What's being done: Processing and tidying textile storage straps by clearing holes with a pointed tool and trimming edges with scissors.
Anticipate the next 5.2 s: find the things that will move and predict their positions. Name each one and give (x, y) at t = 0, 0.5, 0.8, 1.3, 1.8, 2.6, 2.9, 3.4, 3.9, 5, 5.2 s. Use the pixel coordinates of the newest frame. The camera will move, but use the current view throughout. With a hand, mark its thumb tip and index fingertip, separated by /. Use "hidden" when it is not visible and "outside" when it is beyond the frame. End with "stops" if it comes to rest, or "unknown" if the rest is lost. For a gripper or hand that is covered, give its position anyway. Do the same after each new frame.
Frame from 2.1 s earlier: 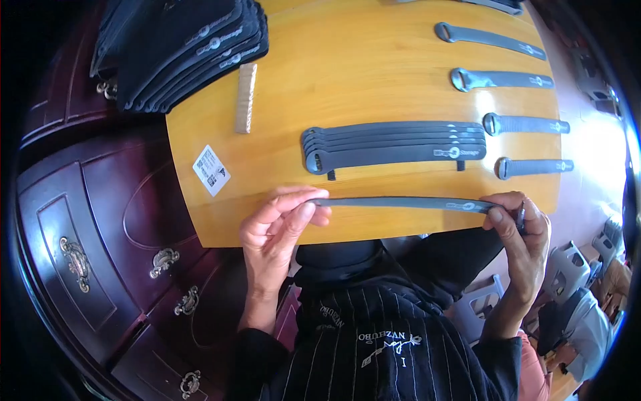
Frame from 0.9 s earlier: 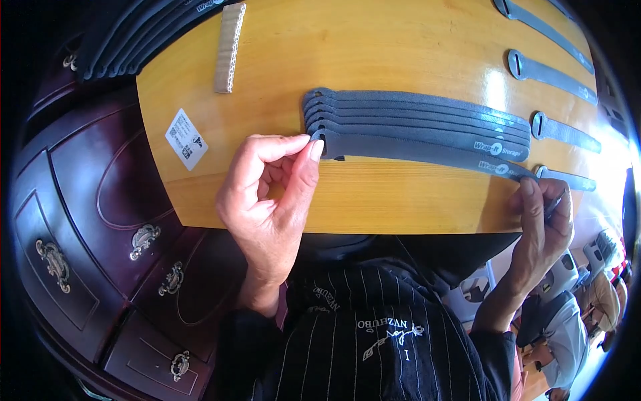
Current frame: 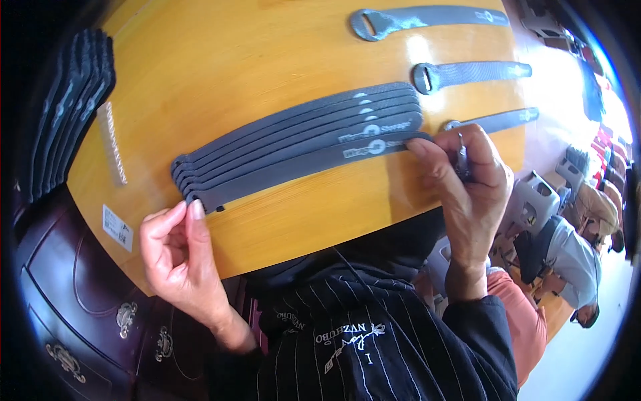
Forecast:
gray storage strap: (498, 121) (498, 121) (498, 121) (498, 121) (498, 121) (474, 186) (376, 213) (328, 207) (315, 183) (302, 177) (301, 174)
small pointed metal snips: (462, 157) (453, 150) (448, 146) (445, 147) (374, 152) (456, 185) (433, 197) (480, 180) (483, 160) (463, 156) (458, 150)
left hand: (197, 208)/(184, 207) (195, 208)/(181, 209) (194, 208)/(179, 209) (199, 205)/(187, 205) (198, 206)/(190, 209) (384, 221)/(384, 206) (300, 239)/(294, 227) (226, 243)/(219, 228) (214, 214)/(195, 214) (197, 213)/(184, 215) (196, 212)/(183, 217)
right hand: (419, 149)/(435, 149) (412, 143)/(432, 150) (410, 140)/(429, 146) (409, 136)/(425, 131) (356, 161)/(381, 153) (441, 193)/(451, 176) (418, 207)/(425, 189) (442, 182)/(444, 170) (434, 170)/(457, 166) (413, 155)/(435, 157) (410, 150)/(435, 156)

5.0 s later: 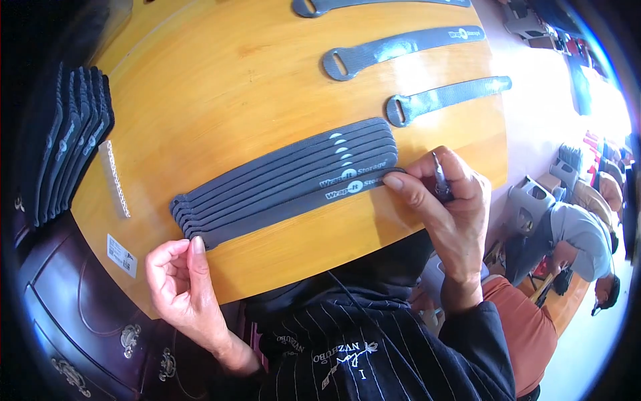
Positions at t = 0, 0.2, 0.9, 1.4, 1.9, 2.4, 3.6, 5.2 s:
gray storage strap: (453, 93) (453, 93) (453, 93) (453, 93) (457, 143) (329, 240) (301, 214) (293, 207)
small pointed metal snips: (441, 177) (435, 172) (445, 160) (364, 173) (482, 141) (422, 212) (466, 177) (441, 163)
left hand: (196, 244)/(183, 246) (195, 242)/(183, 247) (205, 237)/(193, 239) (209, 236)/(210, 228) (318, 263)/(314, 255) (259, 273)/(247, 258) (211, 246)/(193, 243) (203, 245)/(187, 246)
right hand: (391, 182)/(414, 181) (388, 177)/(413, 180) (404, 164)/(423, 159) (347, 195)/(372, 180) (459, 148)/(465, 133) (410, 216)/(416, 201) (422, 189)/(436, 183) (395, 170)/(416, 167)

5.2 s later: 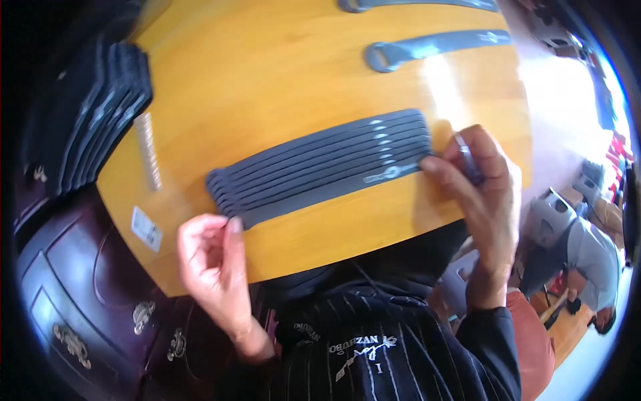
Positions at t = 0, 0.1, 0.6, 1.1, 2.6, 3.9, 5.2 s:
gray storage strap: (438, 43) (438, 43) (438, 43) (460, 66) (339, 213) (330, 196) (326, 190)
small pointed metal snips: (468, 159) (468, 155) (396, 161) (462, 57) (482, 187) (466, 165) (394, 179)
left hand: (232, 224)/(216, 223) (238, 219)/(223, 222) (231, 212)/(240, 211) (338, 246)/(336, 236) (249, 234)/(235, 223) (238, 227)/(220, 226) (269, 227)/(266, 217)
right hand: (424, 162)/(444, 162) (425, 161)/(444, 161) (379, 173)/(402, 175) (453, 66)/(456, 53) (443, 200)/(454, 188) (427, 174)/(446, 173) (373, 201)/(397, 183)

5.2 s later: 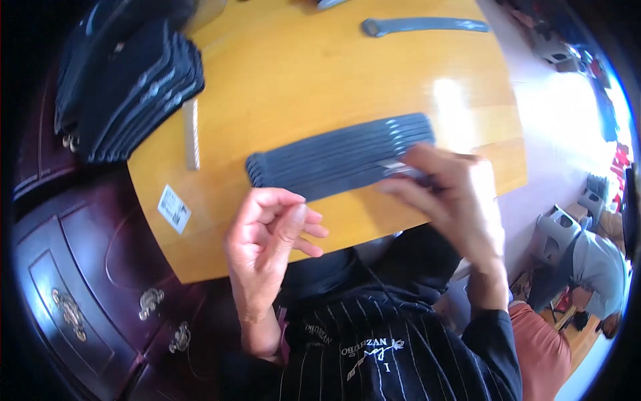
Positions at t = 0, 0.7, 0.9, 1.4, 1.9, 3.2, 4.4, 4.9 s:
gray storage strap: (426, 24) (434, 44) (460, 160) (369, 237) (354, 204) (347, 194) (349, 190) (342, 192)
small pointed metal snips: (406, 170) (439, 31) (477, 168) (467, 212) (479, 179) (480, 163) (464, 168) (450, 165)
left hand: (301, 205)/(297, 198) (351, 224)/(349, 210) (363, 242)/(354, 215) (291, 257)/(288, 243) (275, 230)/(262, 215) (276, 213)/(264, 210) (264, 213)/(252, 213) (260, 216)/(245, 216)
right hand: (388, 187)/(408, 175) (426, 41)/(431, 29) (451, 173)/(461, 156) (441, 221)/(453, 211) (445, 192)/(456, 188) (445, 171)/(455, 175) (425, 171)/(438, 167) (419, 168)/(436, 164)

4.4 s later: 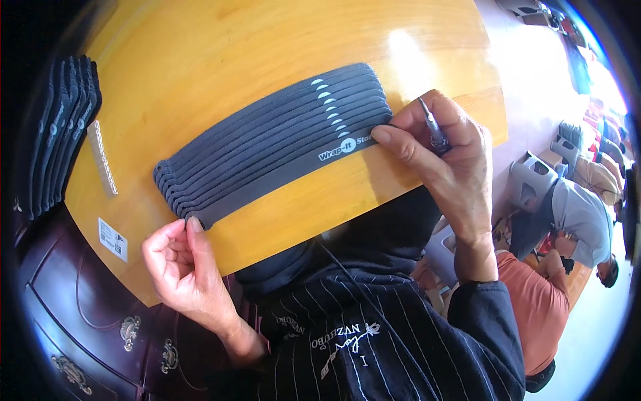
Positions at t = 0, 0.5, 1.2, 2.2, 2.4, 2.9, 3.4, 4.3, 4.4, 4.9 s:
gray storage strap: (280, 177) (272, 181) (280, 164) hidden hidden hidden hidden hidden hidden hidden
stack of overlapping gray straps: (270, 140) (270, 140) (270, 140) (270, 140) (270, 140) (270, 140) (271, 133) (271, 337) (294, 331) (218, 281)
small pointed metal snips: (434, 127) (414, 125) (444, 94) (503, 156) (493, 173) (421, 105) (373, 62) (418, 392) (448, 367) (418, 195)
left hand: (193, 221)/(181, 225) (190, 227)/(174, 230) (166, 222)/(166, 207) (377, 129)/(353, 35) (410, 99)/(413, 41) (258, 173)/(206, 95) (232, 164)/(182, 112) (145, 295)/(147, 213) (140, 288)/(163, 231) (110, 296)/(133, 275)
right hand: (380, 136)/(398, 129) (372, 133)/(395, 125) (408, 112)/(426, 123) (504, 132)/(469, 151) (488, 152)/(459, 175) (405, 109)/(410, 109) (340, 86)/(370, 74) (366, 365)/(394, 379) (383, 353)/(415, 351) (354, 192)/(351, 184)

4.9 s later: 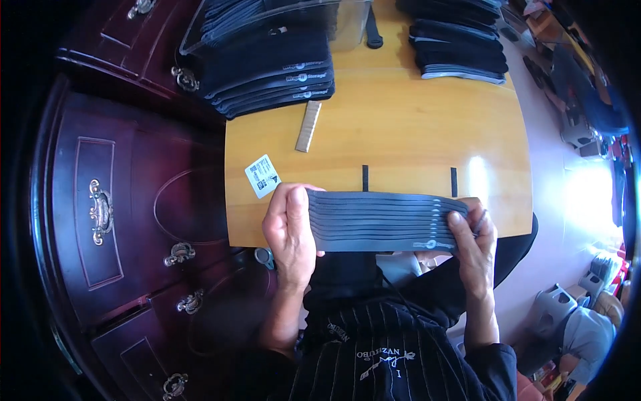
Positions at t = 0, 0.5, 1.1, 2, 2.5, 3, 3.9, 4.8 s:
stack of overlapping gray straps: (383, 222) (417, 171) (392, 193) (388, 196) (395, 202) (374, 186) (255, 53) (268, 50)
brown cardboard strip: (309, 126) (305, 136) (311, 187) stops
small pointed metal snips: (480, 222) (504, 189) (478, 189) (470, 188) (495, 205) (491, 185) (332, 20) hidden
left hand: (290, 188)/(311, 194) (313, 156)/(296, 131) (330, 221)/(293, 187) (328, 221)/(296, 192) (313, 199)/(290, 171) (261, 182)/(288, 190) (200, 71)/(195, 73) (253, 85)/(254, 74)
right hand: (455, 212)/(452, 212) (485, 177)/(481, 182) (456, 183)/(451, 184) (448, 185)/(445, 187) (469, 197)/(466, 196) (456, 175)/(457, 178) (310, 29)/(328, 32) unknown

